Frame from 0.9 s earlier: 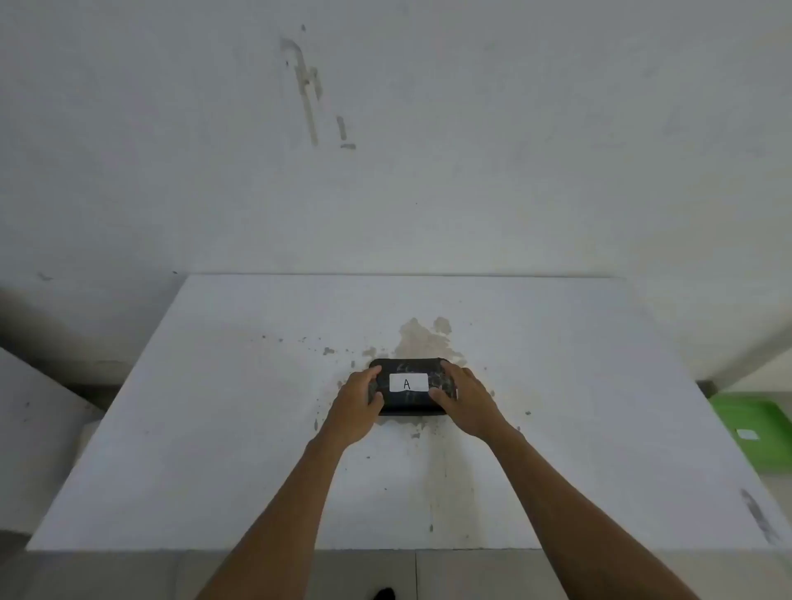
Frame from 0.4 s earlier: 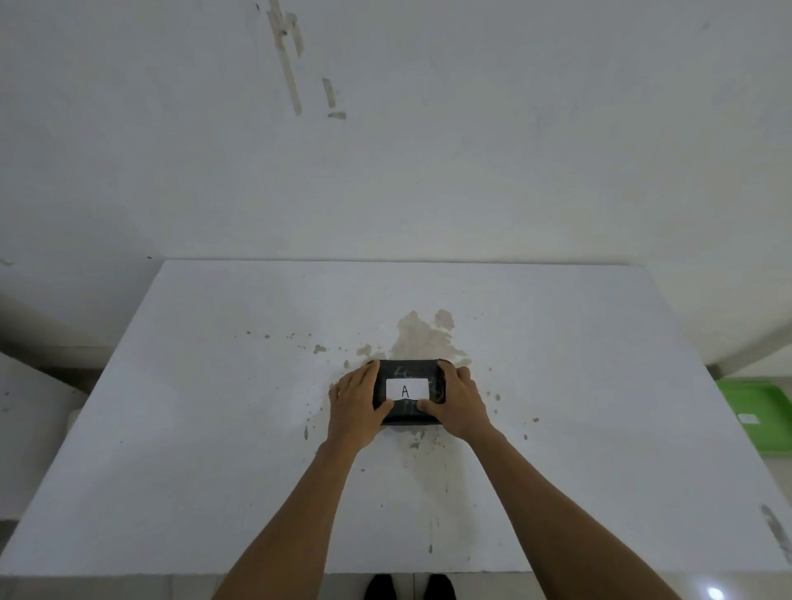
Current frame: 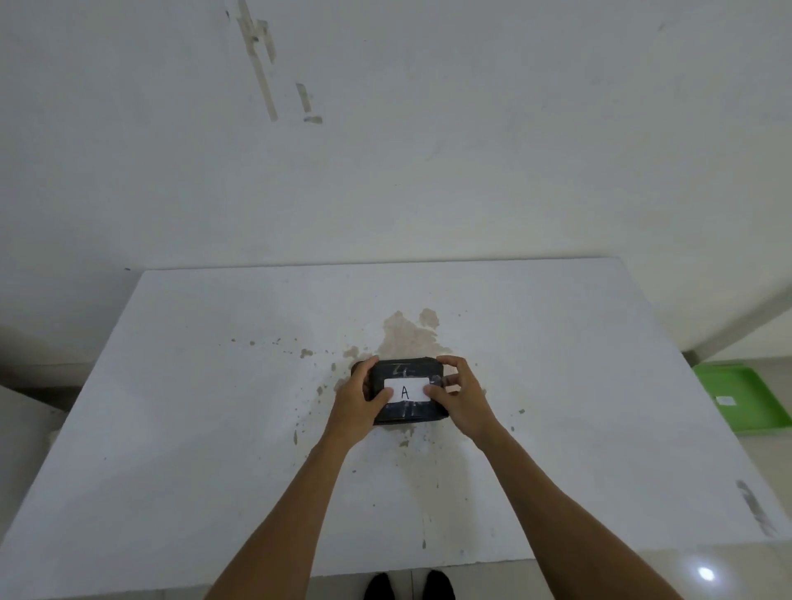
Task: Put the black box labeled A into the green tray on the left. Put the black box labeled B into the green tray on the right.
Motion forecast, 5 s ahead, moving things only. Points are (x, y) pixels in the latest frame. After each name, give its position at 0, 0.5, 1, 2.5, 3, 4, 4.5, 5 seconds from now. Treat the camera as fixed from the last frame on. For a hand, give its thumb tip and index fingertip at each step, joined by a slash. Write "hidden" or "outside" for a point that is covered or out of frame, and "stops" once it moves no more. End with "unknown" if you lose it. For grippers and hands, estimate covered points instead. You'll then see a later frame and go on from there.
small black box labeled A: (407, 390) (517, 402) (763, 458) (703, 332) (610, 386) (600, 397) stops
left hand: (390, 388)/(380, 357) (502, 393)/(498, 366) (746, 443)/(735, 408) (692, 332)/(678, 316) (604, 387)/(591, 374) (647, 356)/(642, 353) (727, 320)/(704, 309) (644, 496)/(619, 469)
right hand: (427, 387)/(438, 362) (548, 404)/(558, 377) outside (721, 329)/(714, 317) (624, 387)/(621, 374) (673, 359)/(663, 352) (756, 312)/(724, 292) (697, 449)/(657, 410)

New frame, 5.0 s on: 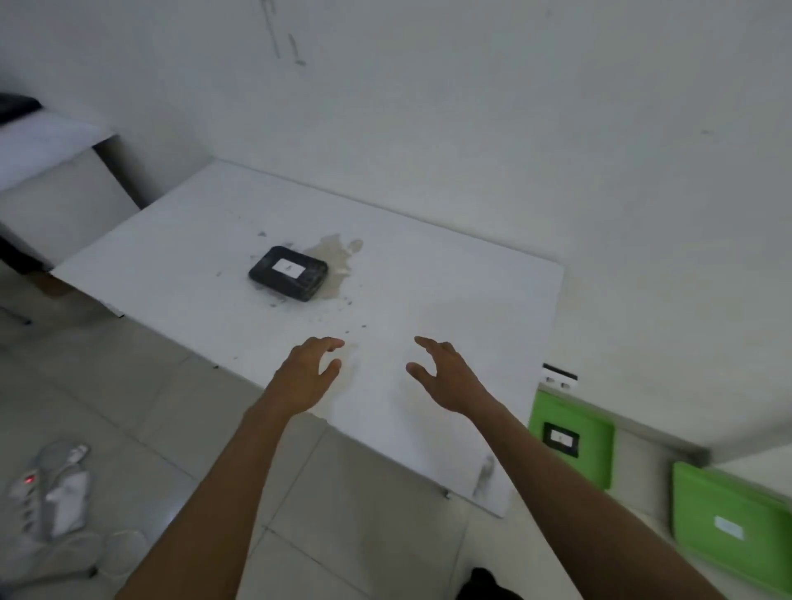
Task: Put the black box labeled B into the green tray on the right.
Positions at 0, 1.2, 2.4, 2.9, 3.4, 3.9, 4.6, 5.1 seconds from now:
larger black box labeled B: (288, 272) (289, 271) (426, 385) (660, 543) outside outside outside (739, 522)
left hand: (336, 361)/(342, 345) (268, 265)/(276, 244) (409, 356)/(432, 325) (641, 507)/(658, 454) outside outside outside (728, 525)/(707, 489)
right hand: (410, 364)/(419, 338) (297, 273)/(326, 268) (449, 404)/(483, 411) (717, 591)/outside outside outside outside (760, 536)/(772, 517)

